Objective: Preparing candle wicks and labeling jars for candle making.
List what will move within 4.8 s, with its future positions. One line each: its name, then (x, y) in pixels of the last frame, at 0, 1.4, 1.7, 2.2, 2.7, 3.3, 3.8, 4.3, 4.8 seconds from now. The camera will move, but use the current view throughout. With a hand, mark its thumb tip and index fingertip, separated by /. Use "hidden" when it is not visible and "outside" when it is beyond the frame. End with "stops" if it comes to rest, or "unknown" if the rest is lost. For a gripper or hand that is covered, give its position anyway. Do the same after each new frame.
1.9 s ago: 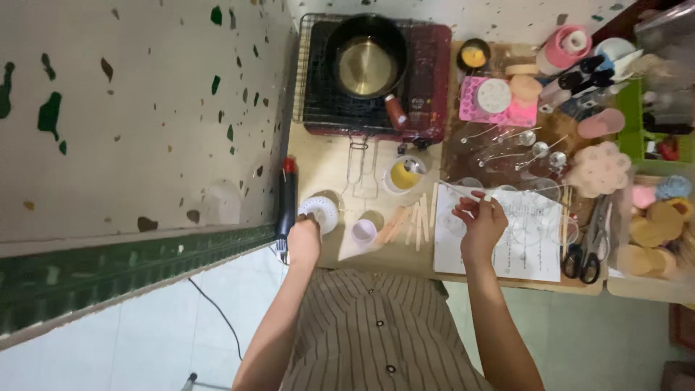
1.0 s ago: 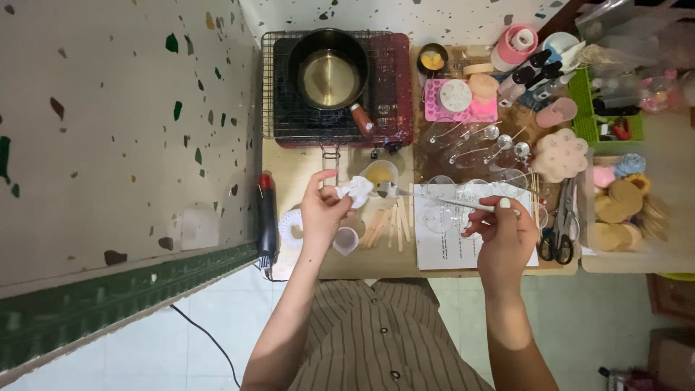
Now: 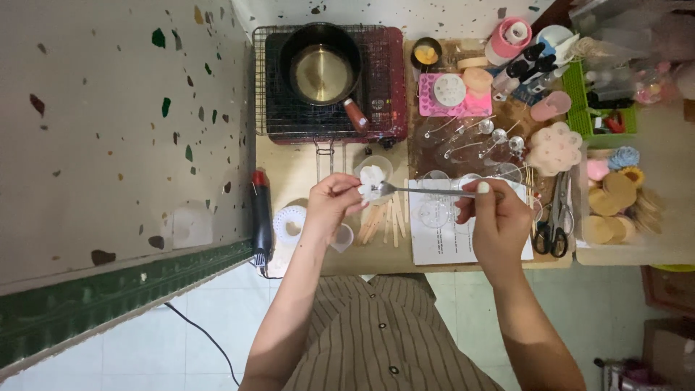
long metal spoon: (429, 191) (408, 176) (397, 173) (395, 173) (400, 175) (413, 176) (407, 166) (396, 180) (393, 184)
crumpled white tissue: (371, 182) (310, 177) (310, 179) (314, 182) (320, 182) (354, 171) (364, 159) (326, 168) (312, 186)
left hand: (359, 191)/(356, 182) (309, 183)/(301, 171) (308, 185)/(302, 173) (311, 187)/(306, 176) (317, 187)/(313, 177) (351, 176)/(349, 165) (360, 167)/(357, 152) (327, 175)/(320, 164) (311, 190)/(306, 179)
right hand: (483, 185)/(468, 188) (427, 177)/(423, 175) (415, 172)/(412, 170) (412, 170)/(408, 171) (428, 173)/(419, 174) (451, 177)/(438, 176) (432, 166)/(423, 166) (409, 198)/(404, 187) (409, 190)/(407, 186)

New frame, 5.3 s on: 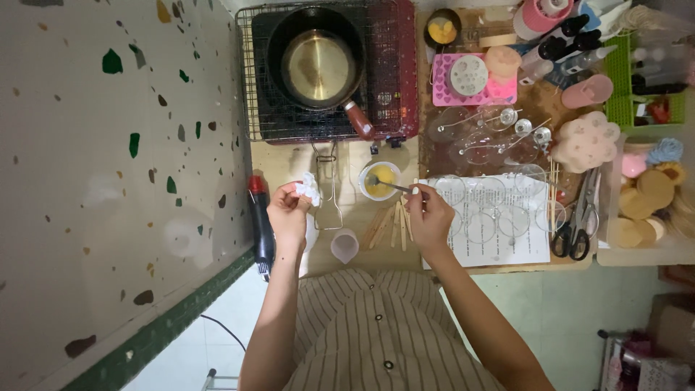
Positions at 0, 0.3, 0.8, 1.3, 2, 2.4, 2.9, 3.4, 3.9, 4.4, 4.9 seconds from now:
long metal spoon: (397, 187) (397, 188) (405, 185) (393, 190) (398, 193) (405, 193) (413, 193) (397, 187) stops
right hand: (416, 190)/(413, 186) (418, 191)/(413, 188) (431, 192)/(425, 188) (402, 200)/(398, 192) (413, 195)/(410, 191) (426, 194)/(422, 192) (437, 200)/(433, 197) (412, 195)/(411, 190) (411, 186)/(411, 183) (413, 187)/(413, 183) (413, 192)/(413, 190)

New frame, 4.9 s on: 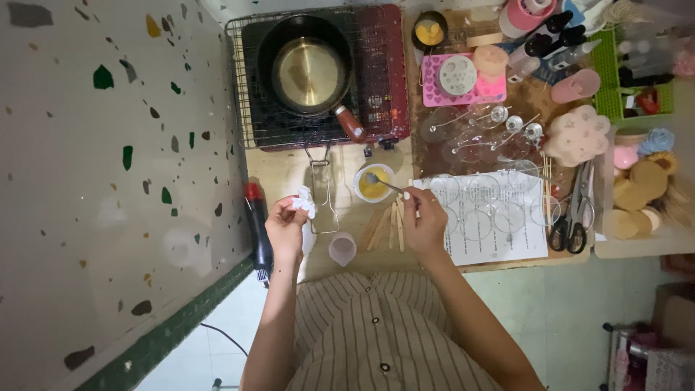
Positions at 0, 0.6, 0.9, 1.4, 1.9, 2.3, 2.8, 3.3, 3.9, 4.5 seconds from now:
long metal spoon: (393, 187) (388, 195) (390, 197) (399, 189) (395, 185) (397, 186) (400, 189) (402, 189) (406, 191) (387, 189)
right hand: (409, 195)/(408, 192) (402, 199)/(403, 195) (407, 200)/(406, 197) (414, 205)/(409, 196) (412, 203)/(406, 194) (412, 203)/(406, 195) (418, 198)/(413, 192) (423, 189)/(421, 186) (433, 193)/(426, 191) (402, 199)/(402, 193)

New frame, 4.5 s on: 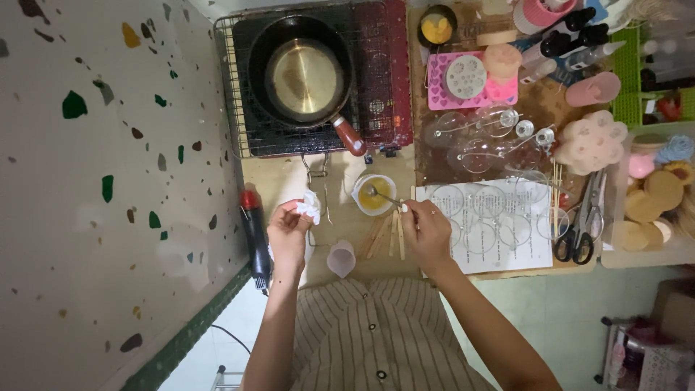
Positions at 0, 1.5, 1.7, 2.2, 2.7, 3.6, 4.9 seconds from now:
long metal spoon: (391, 200) (392, 206) (390, 207) (388, 208) (390, 211) (402, 204) (408, 201)
right hand: (407, 211)/(407, 205) (407, 219)/(404, 212) (402, 219)/(400, 212) (401, 217)/(398, 211) (404, 221)/(402, 214) (422, 214)/(419, 211) (445, 200)/(436, 201)

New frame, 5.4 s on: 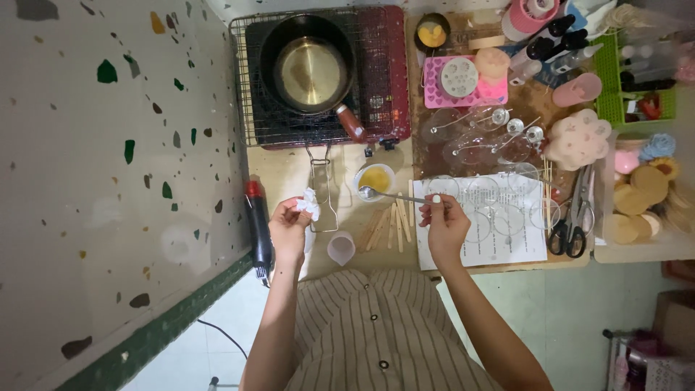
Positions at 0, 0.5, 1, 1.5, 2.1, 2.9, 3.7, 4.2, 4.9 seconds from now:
long metal spoon: (402, 197) (400, 196) (403, 195) (422, 196) (393, 206) (396, 186) (391, 185) (389, 186) (400, 182)
crumpled white tissue: (309, 203) (308, 204) (310, 204) (345, 191) (353, 181) (310, 195) (309, 198) stops
left hand: (309, 209)/(303, 201) (309, 210)/(303, 201) (311, 210)/(305, 201) (341, 200)/(338, 187) (353, 188)/(346, 177) (310, 201)/(302, 192) (311, 203)/(303, 195) (311, 204)/(303, 196) (308, 206)/(298, 197)
right hand: (437, 198)/(428, 198) (433, 197)/(425, 196) (440, 190)/(431, 191) (470, 198)/(458, 198) (427, 218)/(422, 214) (411, 192)/(412, 187) (407, 187)/(409, 184) (408, 186)/(408, 184) (423, 187)/(423, 184)

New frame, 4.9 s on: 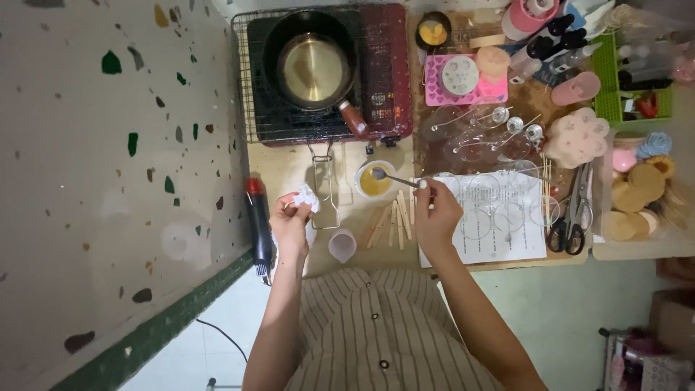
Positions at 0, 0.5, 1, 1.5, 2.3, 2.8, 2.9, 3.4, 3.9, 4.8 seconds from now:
long metal spoon: (402, 180) (393, 184) (388, 186) (387, 186) (386, 185) (385, 188) (385, 188) (388, 187) (371, 187) (376, 167)
crumpled white tissue: (307, 199) (309, 201) (311, 202) (311, 204) (312, 203) (311, 202) (311, 203) (311, 199) (296, 198) (293, 203)
left hand: (308, 204)/(298, 195) (310, 208)/(301, 198) (312, 209)/(303, 198) (311, 209)/(302, 200) (311, 210)/(303, 200) (310, 209)/(302, 200) (310, 209)/(303, 199) (310, 205)/(303, 195) (297, 203)/(289, 194) (294, 211)/(286, 202)
right hand: (424, 185)/(424, 182) (406, 195)/(406, 190) (399, 193)/(400, 189) (398, 192)/(400, 188) (402, 193)/(399, 186) (401, 198)/(399, 194) (401, 197)/(399, 194) (408, 196)/(407, 190) (380, 189)/(377, 184) (384, 170)/(383, 169)

